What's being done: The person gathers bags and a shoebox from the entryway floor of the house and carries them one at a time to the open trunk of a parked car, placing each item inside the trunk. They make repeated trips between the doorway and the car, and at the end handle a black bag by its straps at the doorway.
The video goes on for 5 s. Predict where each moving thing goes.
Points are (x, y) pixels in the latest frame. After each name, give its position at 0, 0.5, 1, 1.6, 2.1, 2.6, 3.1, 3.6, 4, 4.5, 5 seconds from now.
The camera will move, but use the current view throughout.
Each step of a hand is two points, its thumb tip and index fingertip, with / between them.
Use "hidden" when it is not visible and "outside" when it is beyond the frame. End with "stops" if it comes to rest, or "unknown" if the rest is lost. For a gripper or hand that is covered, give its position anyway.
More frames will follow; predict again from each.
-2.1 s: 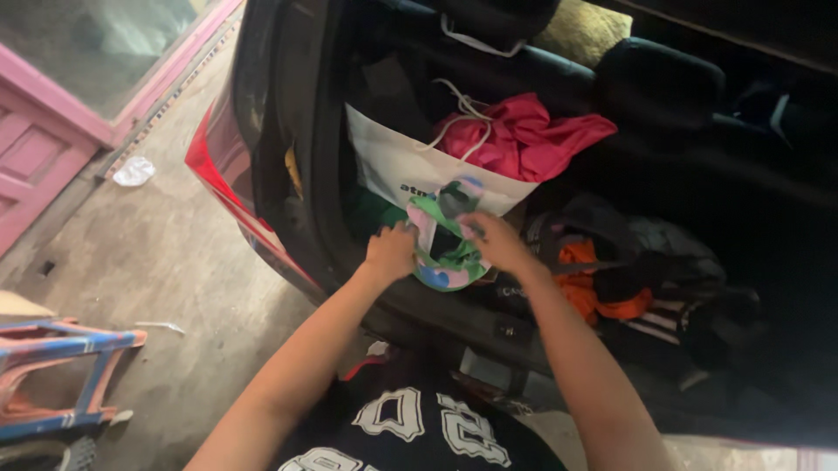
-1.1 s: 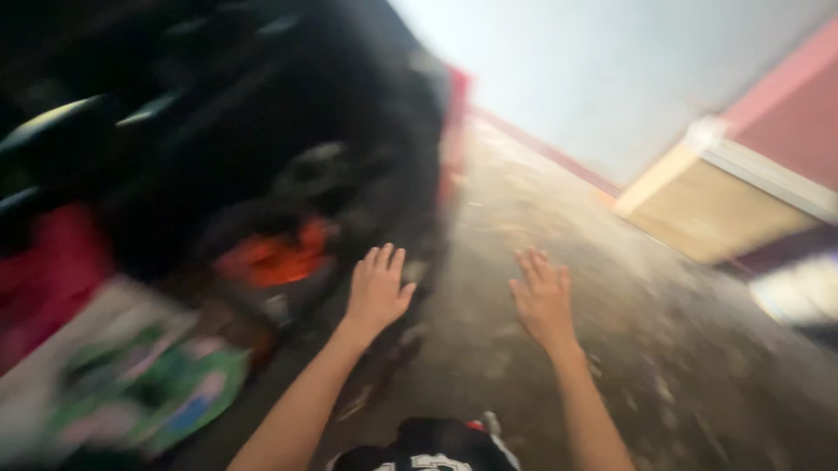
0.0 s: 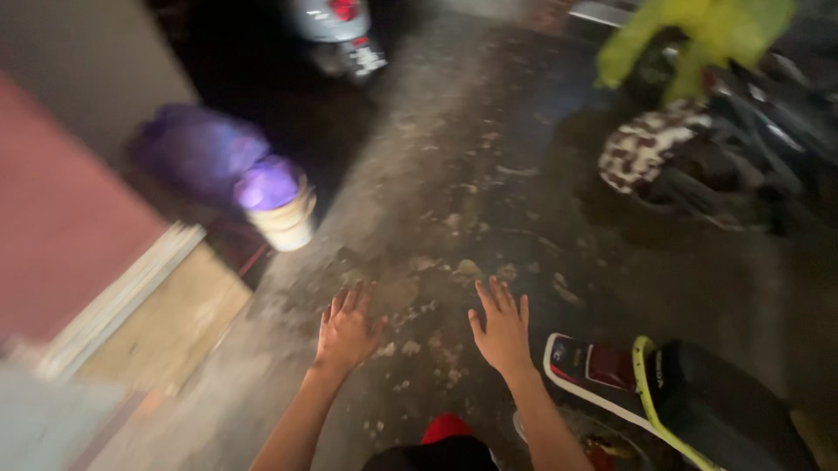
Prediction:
left hand: (383, 322)/(371, 282) (449, 170)/(444, 144) (479, 86)/(476, 67) (520, 5)/outside outside outside outside outside outside outside outside
right hand: (472, 313)/(480, 283) (523, 186)/(533, 166) (521, 90)/(531, 75) (556, 15)/(566, 4) outside outside outside outside outside outside outside

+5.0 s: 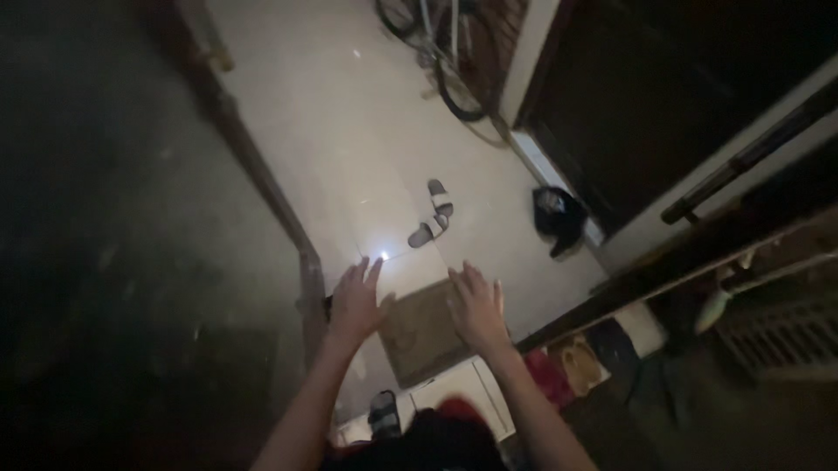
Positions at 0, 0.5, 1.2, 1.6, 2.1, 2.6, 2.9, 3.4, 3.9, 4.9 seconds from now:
black tote bag with YAB logo: (558, 217) (558, 217) (558, 217) (558, 217) (558, 217) (555, 209) (559, 188) (581, 160) (608, 136) (637, 133)
left hand: (392, 294)/(377, 257) (431, 183)/(428, 152) (554, 126)/(564, 103) (548, 146)/(557, 131) (553, 177)/(558, 166) (546, 189)/(549, 181) (555, 183)/(559, 173) (563, 167)/(567, 156) (597, 124)/(611, 112) (648, 151)/(673, 157)
right hand: (450, 302)/(454, 270) (482, 206)/(491, 182) (592, 159)/(608, 148) (570, 189)/(581, 181) (556, 230)/(572, 228) (566, 217)/(585, 224) (561, 200)/(565, 205) (571, 171)/(570, 174) (602, 140)/(613, 143) (662, 149)/(669, 154)

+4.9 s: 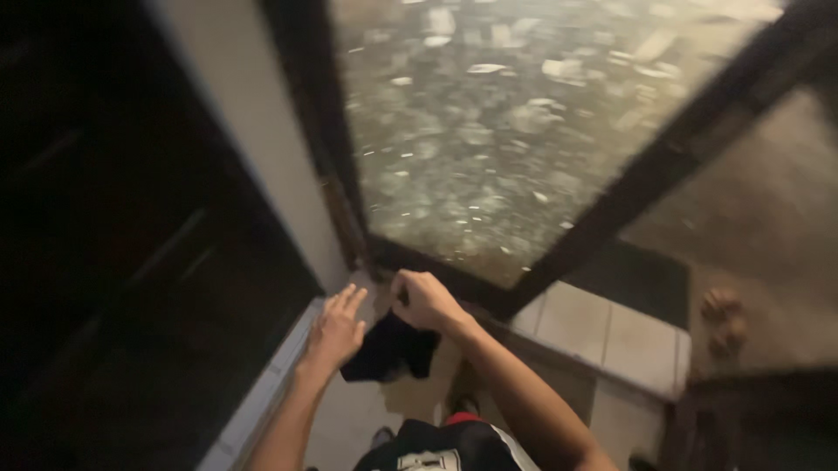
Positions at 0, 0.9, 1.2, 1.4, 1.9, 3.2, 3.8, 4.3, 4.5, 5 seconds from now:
black tote bag with YAB logo: (389, 351) (762, 369) outside outside outside outside outside outside outside outside
left hand: (361, 324)/(361, 289) (654, 320)/(683, 295) (727, 297)/(755, 269) (755, 265)/(781, 237) (815, 171)/outside outside outside outside outside outside
right hand: (394, 303)/(396, 291) (731, 326)/(734, 317) (803, 303)/(807, 298) (836, 271)/outside outside outside outside outside outside outside

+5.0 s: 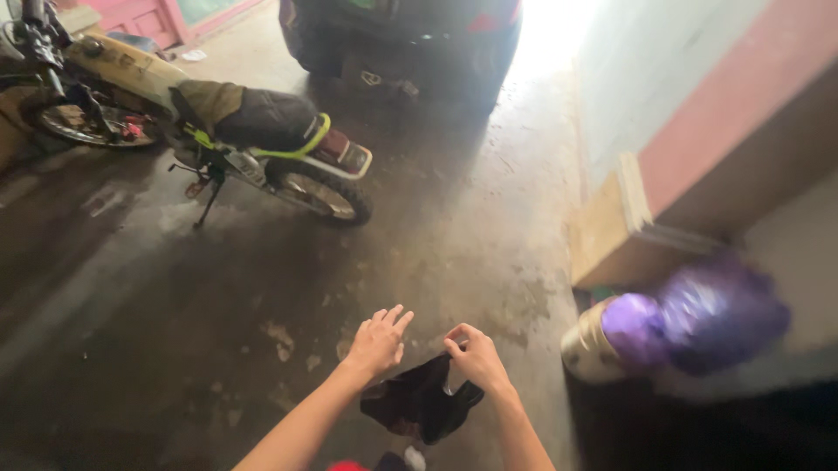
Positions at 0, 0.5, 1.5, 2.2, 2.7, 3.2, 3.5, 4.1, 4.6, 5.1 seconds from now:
black tote bag with YAB logo: (422, 400) (452, 205) (436, 24) outside outside outside outside outside outside outside
left hand: (398, 349)/(409, 312) (421, 191)/(425, 167) (420, 39)/(415, 27) outside outside outside outside outside outside outside
right hand: (448, 341)/(451, 339) (467, 174)/(469, 176) (437, 8)/(437, 12) outside outside outside outside outside (475, 4)/(488, 3) outside

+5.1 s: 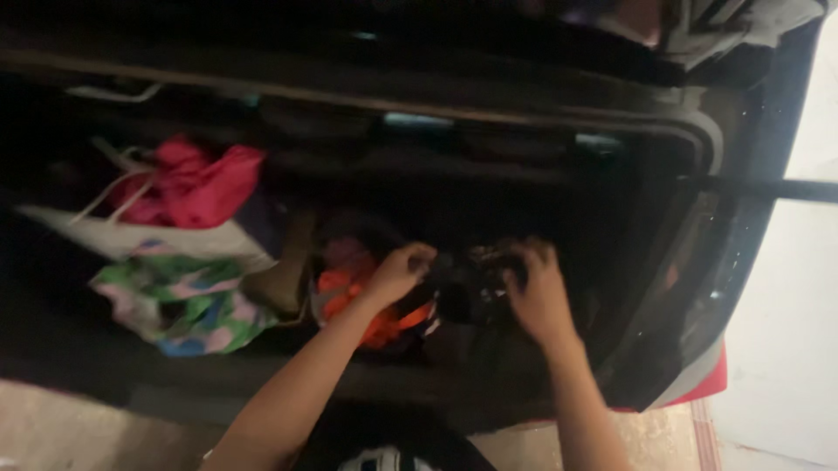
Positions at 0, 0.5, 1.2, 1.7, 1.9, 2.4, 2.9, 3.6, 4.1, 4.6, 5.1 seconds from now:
gray tote bag with orange contents: (363, 288) (363, 288) (363, 288) (363, 288) (363, 288) (363, 288) (363, 288) (355, 287) (338, 287) (337, 317) (337, 444)
left hand: (425, 266)/(437, 253) (264, 382)/(264, 349) outside outside outside (223, 463)/(217, 423) (382, 297)/(359, 261) (299, 273)/(305, 254) (346, 322)/(346, 296) (287, 317)/(293, 311) (303, 339)/(310, 301)
right hand: (510, 276)/(518, 247) (339, 403)/(353, 369) outside outside outside (344, 411)/(358, 379) (435, 271)/(441, 245) (405, 271)/(414, 240) (350, 277)/(343, 280) (356, 269)/(340, 273) outside

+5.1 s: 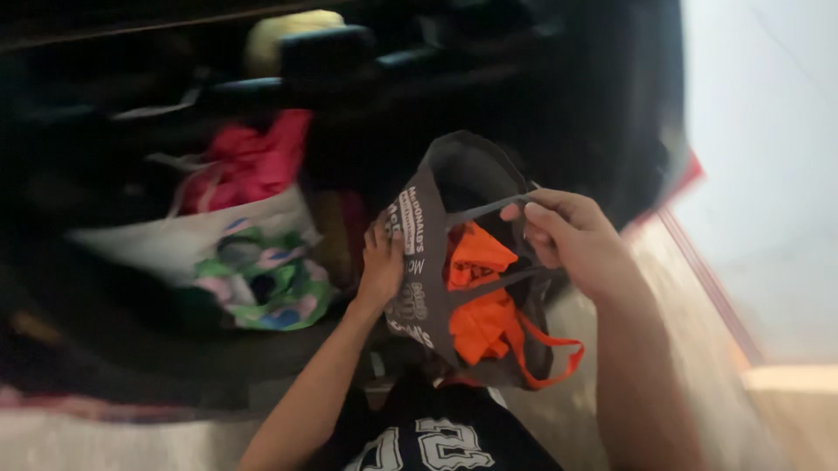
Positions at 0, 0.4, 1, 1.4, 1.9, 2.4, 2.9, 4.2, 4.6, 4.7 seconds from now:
gray tote bag with orange contents: (465, 268) (652, 428) outside outside outside outside outside hidden hidden hidden
left hand: (395, 232)/(384, 211) (577, 338)/(576, 309) outside outside outside outside unknown
right hand: (526, 206)/(505, 216) (784, 427)/(752, 423) outside outside outside outside unknown

